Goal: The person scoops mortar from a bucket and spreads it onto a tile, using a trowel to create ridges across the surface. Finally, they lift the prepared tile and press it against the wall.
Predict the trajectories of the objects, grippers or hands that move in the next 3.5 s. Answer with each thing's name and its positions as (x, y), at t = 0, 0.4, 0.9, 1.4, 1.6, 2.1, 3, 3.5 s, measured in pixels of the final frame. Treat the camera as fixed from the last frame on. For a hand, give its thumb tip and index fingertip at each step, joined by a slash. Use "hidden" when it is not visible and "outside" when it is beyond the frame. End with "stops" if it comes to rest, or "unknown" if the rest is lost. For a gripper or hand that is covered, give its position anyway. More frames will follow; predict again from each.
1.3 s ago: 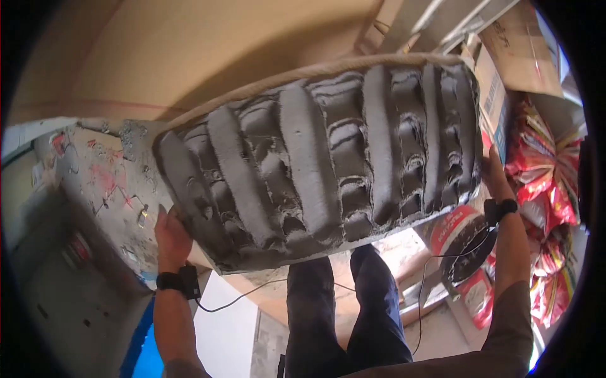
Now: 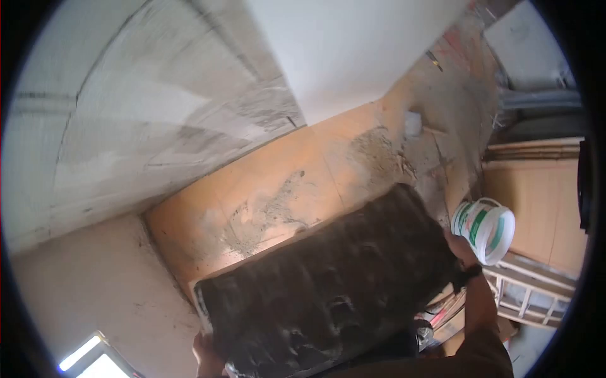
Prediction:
large tile coated with ridged mortar: (327, 288) (262, 270) (269, 266) (276, 262) (278, 260) (254, 273) (229, 308) (191, 320)
left hand: (198, 333)/(213, 327) (215, 347)/(222, 346) unknown
right hand: (447, 229)/(449, 238) (305, 186)/(331, 188) unknown

